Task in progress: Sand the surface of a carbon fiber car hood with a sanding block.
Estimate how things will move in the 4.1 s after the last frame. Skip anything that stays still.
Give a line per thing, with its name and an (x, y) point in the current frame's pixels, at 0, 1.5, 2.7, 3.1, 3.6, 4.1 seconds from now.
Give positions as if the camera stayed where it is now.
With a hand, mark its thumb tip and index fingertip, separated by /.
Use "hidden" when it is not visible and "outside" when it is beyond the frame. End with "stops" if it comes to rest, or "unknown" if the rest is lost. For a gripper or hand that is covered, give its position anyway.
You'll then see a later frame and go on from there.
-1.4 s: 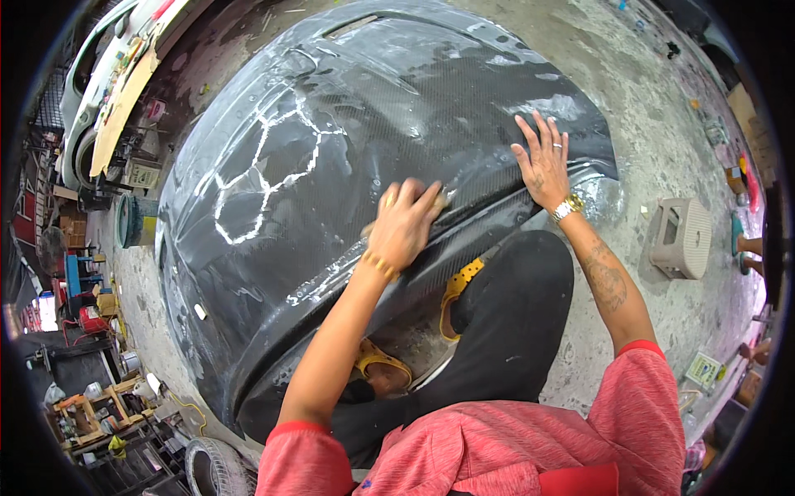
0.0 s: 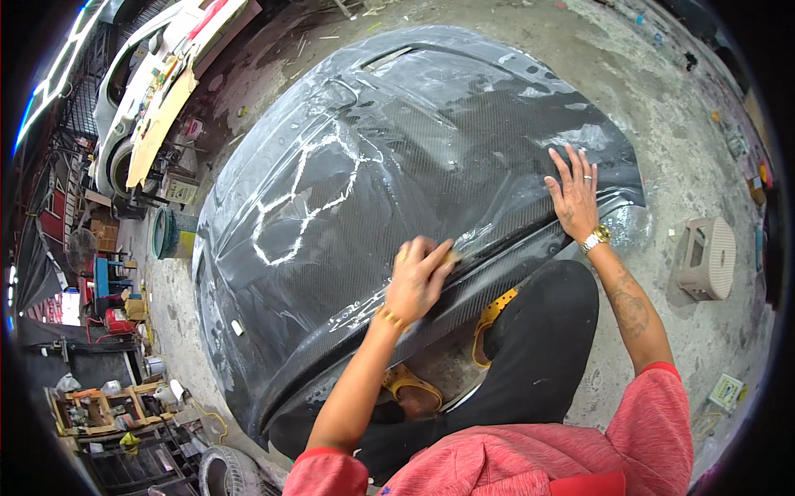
long wooden sanding block: (429, 267) (407, 263) (371, 226) (356, 228) (340, 175) (313, 121)
left hand: (450, 265)/(451, 242) (425, 252)/(425, 224) (406, 228)/(404, 200) (384, 221)/(387, 196) (365, 155)/(357, 146) (335, 115)/(325, 109)

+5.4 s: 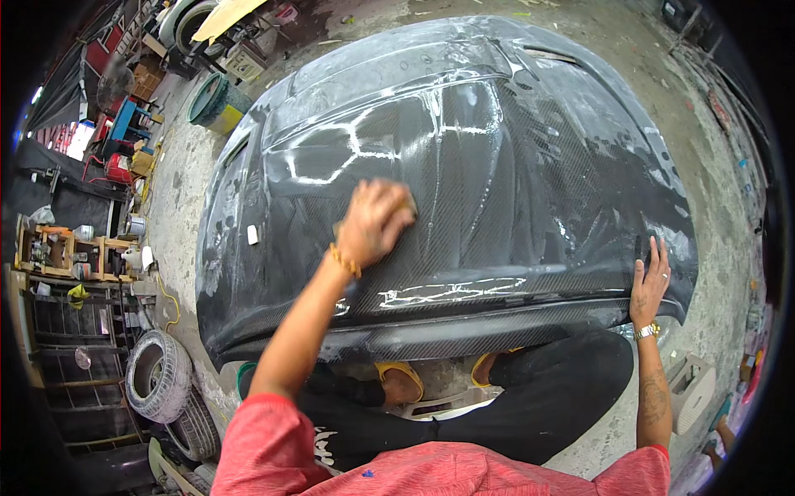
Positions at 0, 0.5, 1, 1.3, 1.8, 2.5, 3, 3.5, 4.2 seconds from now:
long wooden sanding block: (379, 217) (374, 216) (237, 263) (220, 281) (249, 274) (243, 316) stops
white rectangular block: hidden hidden hidden hidden hidden (300, 404) (311, 388) (280, 372) (215, 330)
left hand: (405, 210)/(403, 192) (402, 202)/(399, 185) (251, 258)/(253, 245) (221, 267)/(224, 252) (260, 261)/(251, 263) (246, 370)/(245, 366) (306, 369)/(297, 372) (304, 386)/(303, 377) (219, 316)/(219, 310)
right hand: (641, 261)/(655, 238) (639, 254)/(657, 231) (535, 208)/(546, 172) (366, 291)/(367, 247) (430, 293)/(434, 246) (388, 268)/(355, 257) (482, 263)/(438, 243) (648, 227)/(656, 187) (644, 247)/(655, 229)

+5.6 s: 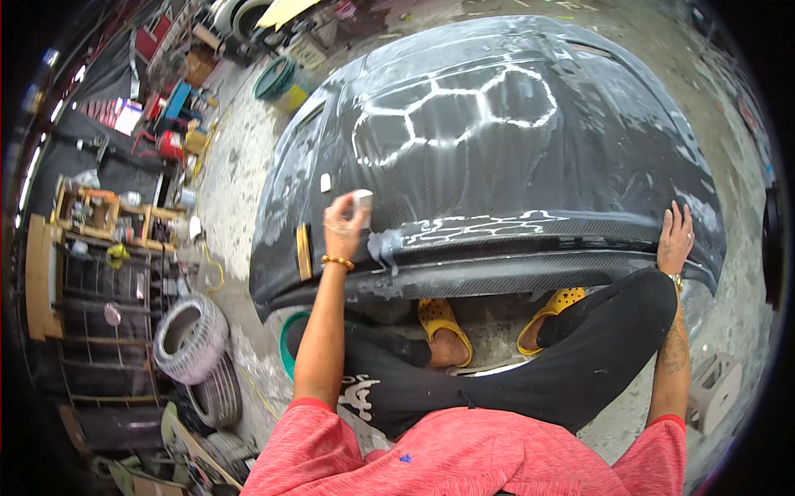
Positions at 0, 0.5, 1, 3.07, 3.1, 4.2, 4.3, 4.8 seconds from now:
white rectangular block: (360, 201) (339, 131) (350, 117) (339, 125) (338, 117) (336, 165) (336, 141) (342, 127)
left hand: (370, 205)/(365, 192) (332, 136)/(325, 125) (348, 125)/(348, 119) (336, 142)/(334, 126) (332, 132)/(330, 117) (331, 180)/(331, 160) (331, 153)/(331, 134) (335, 136)/(343, 126)

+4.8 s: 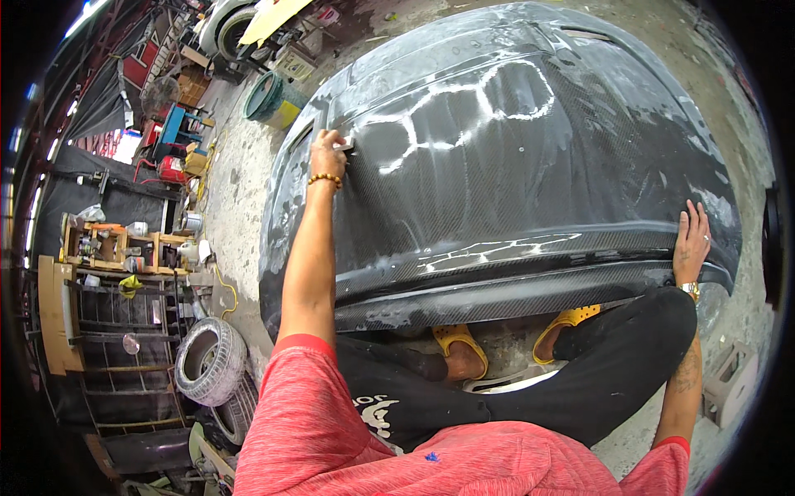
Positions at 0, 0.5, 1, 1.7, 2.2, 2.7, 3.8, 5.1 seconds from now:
white rectangular block: (342, 145) (375, 249) (336, 125) (405, 243) (349, 114) (422, 221) (460, 241) (507, 293)
left hand: (336, 152)/(343, 142) (363, 252)/(372, 245) (331, 134)/(331, 117) (394, 248)/(402, 231) (350, 120)/(346, 107) (412, 226)/(416, 217) (452, 248)/(458, 237) (509, 302)/(511, 279)

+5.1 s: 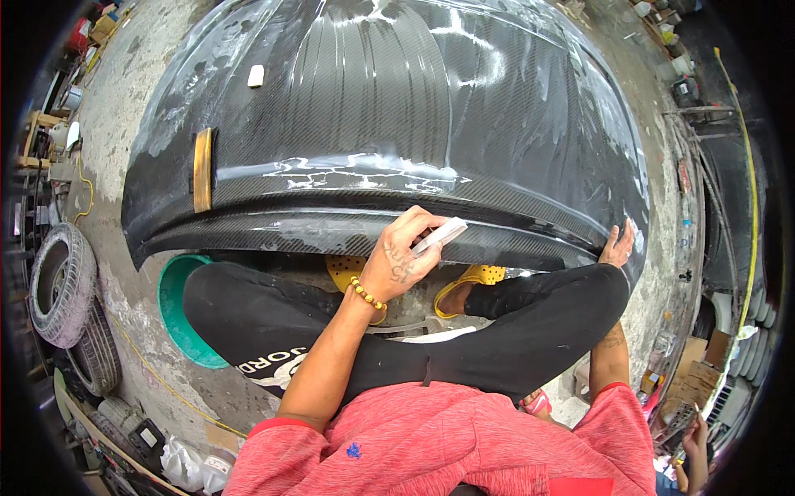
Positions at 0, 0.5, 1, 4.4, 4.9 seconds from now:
white rectangular block: (439, 236) (511, 166) hidden (532, 156) (532, 156)
cigarette: hidden hidden hidden (406, 257) (443, 258)
left hand: (439, 245)/(445, 222) (384, 181)/(383, 163) outside (399, 258)/(399, 247) (433, 256)/(436, 245)
right hand: (615, 227)/(628, 218) (602, 225)/(617, 215) (573, 201)/(594, 194) unknown

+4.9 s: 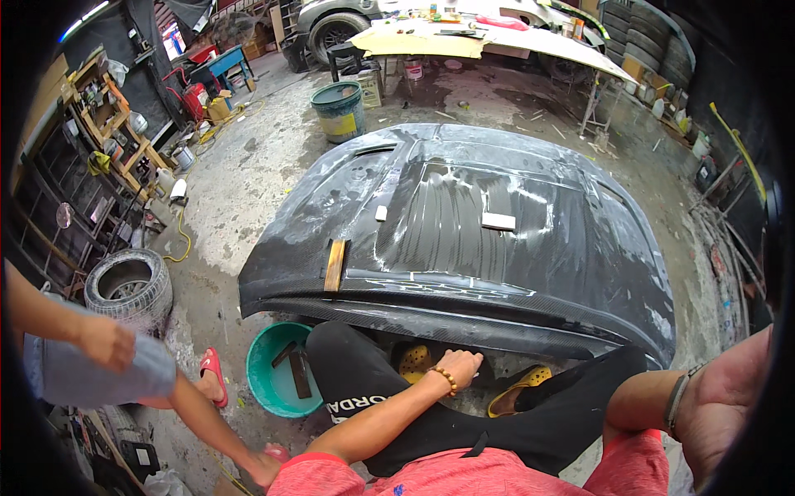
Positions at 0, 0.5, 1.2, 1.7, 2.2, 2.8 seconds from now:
cigarette: (476, 374) (448, 382) (433, 369) (422, 359) (433, 292) (442, 212)
left hand: (466, 373)/(470, 364) (441, 383)/(444, 372) (403, 390)/(395, 378) (416, 359)/(416, 346) (426, 298)/(423, 289) (433, 209)/(436, 197)
right hand: (704, 409)/(712, 398) (650, 458)/(661, 456) (653, 491)/outside unknown

